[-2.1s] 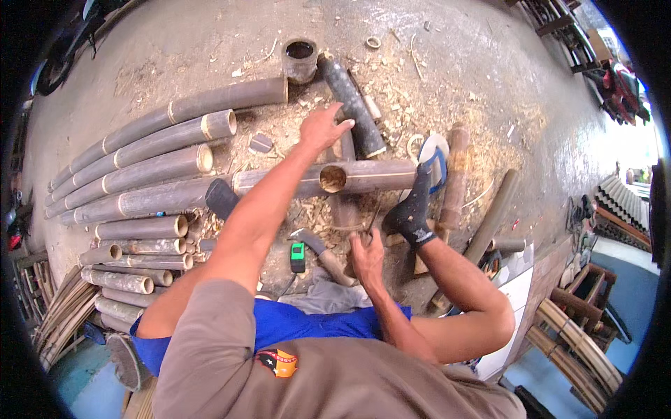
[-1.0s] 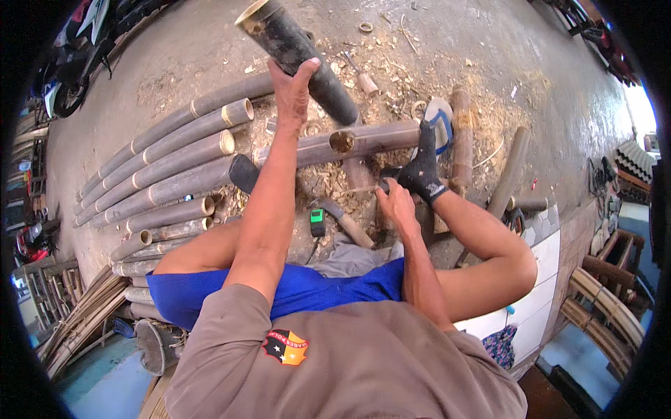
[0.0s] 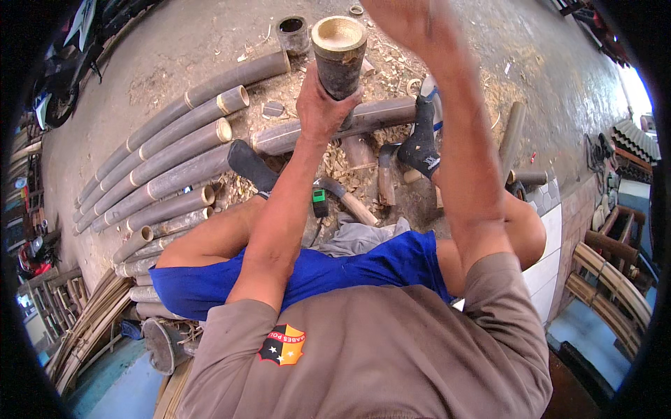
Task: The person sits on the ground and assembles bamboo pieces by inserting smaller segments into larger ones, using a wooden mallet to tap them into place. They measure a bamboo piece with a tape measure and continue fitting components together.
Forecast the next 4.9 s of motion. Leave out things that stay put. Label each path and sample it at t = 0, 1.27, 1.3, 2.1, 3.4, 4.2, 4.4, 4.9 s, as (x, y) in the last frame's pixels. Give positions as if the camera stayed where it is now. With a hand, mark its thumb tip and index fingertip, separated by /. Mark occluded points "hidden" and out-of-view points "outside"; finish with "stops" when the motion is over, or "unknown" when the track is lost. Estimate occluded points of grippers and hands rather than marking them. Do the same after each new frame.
short dark bamboo segment: (340, 73) (363, 56) (371, 58) (374, 52) stops
curved knife with pale wooden handle: (347, 198) (347, 198) (347, 198) (347, 198) (354, 163) (380, 133) (381, 119) (360, 152)
left hand: (362, 92)/(331, 66) (337, 67)/(328, 79) (336, 72)/(325, 80) (332, 146)/(323, 113) (351, 133)/(333, 113) (359, 122)/(328, 118) (356, 119)/(328, 118) (338, 146)/(330, 114)
right hand: (330, 6)/outside (363, 71)/(365, 74) (367, 69)/(370, 74) (373, 181)/(387, 172) (348, 160)/(350, 158) (373, 139)/(376, 145) (376, 130)/(379, 133) (363, 167)/(363, 157)

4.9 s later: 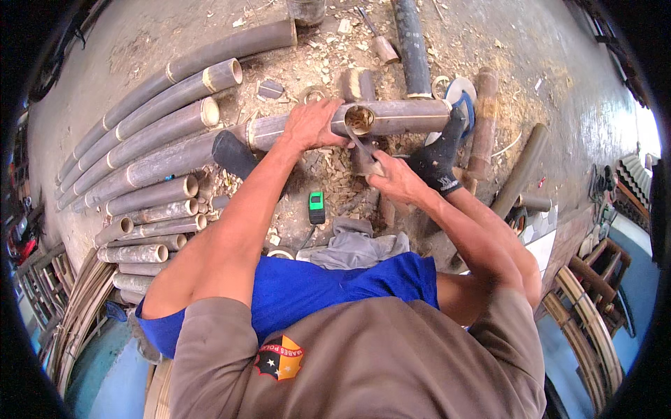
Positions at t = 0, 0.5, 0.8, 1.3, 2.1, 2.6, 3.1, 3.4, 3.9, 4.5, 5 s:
curved knife with pale wooden handle: (373, 166) (346, 162) (327, 146) (337, 158) (402, 114) (352, 158) (316, 118) (369, 167) (437, 84) (356, 68) (406, 96)
left hand: (345, 145)/(341, 104) (342, 132)/(340, 100) (339, 122)/(339, 100) (355, 129)/(336, 102) (364, 119)/(334, 106) (341, 141)/(327, 107) (328, 129)/(326, 112) (343, 143)/(328, 105) (436, 67)/(418, 70) (337, 56)/(369, 79) (406, 79)/(405, 100)
right hand: (372, 178)/(373, 162) (336, 163)/(339, 160) (320, 131)/(320, 135) (339, 138)/(335, 139) (392, 127)/(397, 122) (340, 162)/(344, 154) (323, 92)/(317, 98) (358, 159)/(362, 158) (462, 62)/(433, 52) (318, 46)/(325, 52) (409, 52)/(404, 58)

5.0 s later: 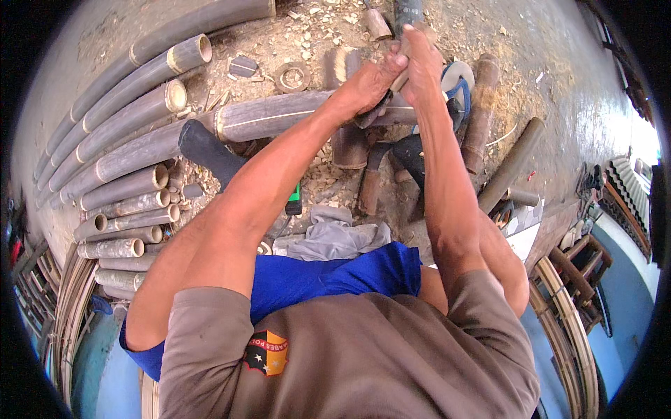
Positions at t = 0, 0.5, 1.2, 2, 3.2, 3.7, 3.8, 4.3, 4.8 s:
short dark bamboo segment: (410, 16) (410, 16) (410, 16) (410, 16) (410, 16) (410, 16) (410, 16) (410, 16) (423, 5)
curved knife with pale wooden handle: (398, 80) (394, 106) (267, 89) (367, 46) (365, 61) (277, 104) (272, 112) (399, 78) (348, 13)
left hand: (400, 60)/(395, 82) (409, 91)/(396, 90) (297, 106)/(279, 88) (371, 39)/(370, 53) (372, 44)/(363, 57) (284, 108)/(277, 98) (284, 112)/(283, 102) (395, 68)/(395, 78) (345, 7)/(337, 26)
right hand: (407, 30)/(400, 35) (428, 64)/(422, 69) (236, 92)/(255, 78) (377, 11)/(373, 13) (379, 13)/(374, 20) (239, 115)/(248, 109) (238, 120)/(252, 112) (412, 38)/(407, 49) (407, 20)/(417, 22)

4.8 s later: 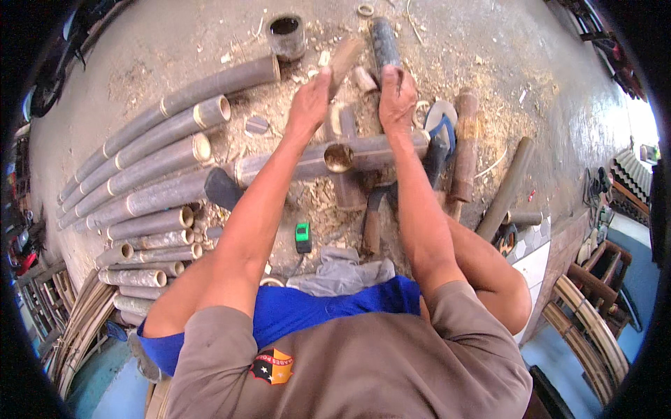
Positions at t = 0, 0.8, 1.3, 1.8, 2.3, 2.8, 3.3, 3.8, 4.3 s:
short dark bamboo segment: (387, 59) (321, 93) (316, 115) (334, 120) (341, 125) (335, 114) (330, 95) (333, 96) (357, 174)
curved knife with pale wooden handle: (333, 75) (271, 142) stops
frayed brown wooden log mallet: (464, 145) (464, 145) (463, 139) (482, 73) (491, 203) (373, 255) (336, 60) (451, 62) (463, 157)
left hand: (330, 71)/(329, 87) (321, 55)/(311, 54) (350, 126)/(309, 89) (362, 144)/(323, 98) (372, 149)/(337, 99) (363, 117)/(330, 74) (355, 90)/(327, 59) (359, 105)/(329, 71) (310, 173)/(310, 137)
right hand: (382, 73)/(394, 73) (416, 124)/(424, 116) (452, 145)/(461, 156) (455, 130)/(498, 89) (467, 188)/(526, 105) (433, 197)/(466, 106) (419, 27)/outside (443, 94)/(463, 27) (447, 161)/(467, 138)

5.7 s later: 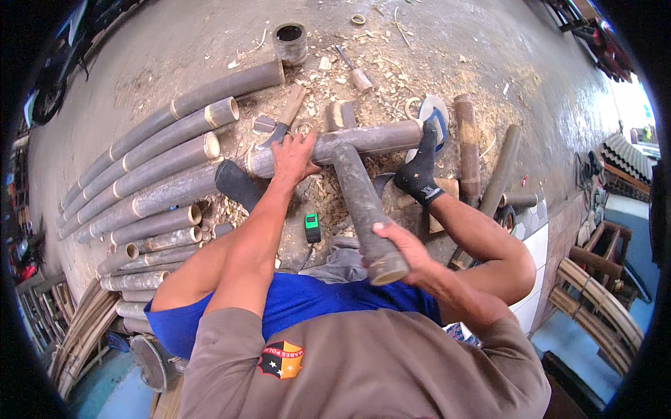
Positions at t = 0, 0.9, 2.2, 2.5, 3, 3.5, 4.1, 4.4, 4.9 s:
short dark bamboo segment: (365, 209) (460, 131) (470, 144) stops
frayed brown wooden log mallet: (468, 147) (468, 147) (468, 147) (473, 150) (477, 125) (409, 84) (376, 74) (354, 98) (382, 112)
chisel with thick wooden handle: (359, 76) (359, 76) (365, 114) (359, 102) (328, 108) (328, 112) (329, 117) (331, 125) (348, 114)
left hand: (317, 171)/(313, 136) (320, 167)/(320, 130) (357, 150)/(353, 113) (373, 108)/(358, 96) (345, 102)/(339, 112) (347, 107)/(340, 116) (345, 115)/(342, 121) (348, 124)/(342, 119) (365, 117)/(361, 113)
right hand: (375, 225)/(367, 216) (456, 163)/(479, 139) (370, 116)/(371, 126) (466, 110)/(476, 110) (471, 140)/(488, 144) (416, 104)/(429, 82) (378, 110)/(380, 66) (374, 141)/(377, 89) (396, 152)/(412, 105)

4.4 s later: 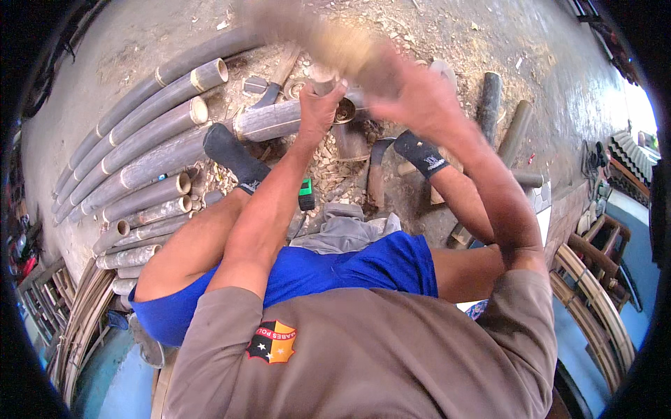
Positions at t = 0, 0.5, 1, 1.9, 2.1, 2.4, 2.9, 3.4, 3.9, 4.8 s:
frayed brown wooden log mallet: (341, 47) (381, 67) (412, 67) (363, 78) (423, 72) (382, 119) (434, 84) (429, 54) (358, 80) (411, 95)
chisel with thick wooden handle: (324, 86) (343, 75) (328, 71) (344, 100) (354, 102) (354, 128) (335, 75) (334, 77) (339, 93) (327, 82)
left hand: (343, 85)/(337, 79) (362, 77)/(358, 72) (352, 69)/(344, 73) (365, 96)/(358, 84) (371, 104)/(365, 89) (381, 127)/(381, 110) (357, 76)/(349, 79) (355, 78)/(348, 82) (360, 95)/(355, 88) (351, 78)/(344, 82)
right hand: (372, 103)/(376, 46) (396, 115)/(416, 65) (411, 98)/(440, 69) (397, 120)/(402, 72) (398, 131)/(413, 77) (400, 167)/(415, 113) (429, 131)/(457, 90) (421, 95)/(452, 50) (392, 113)/(402, 58) (404, 132)/(434, 88)

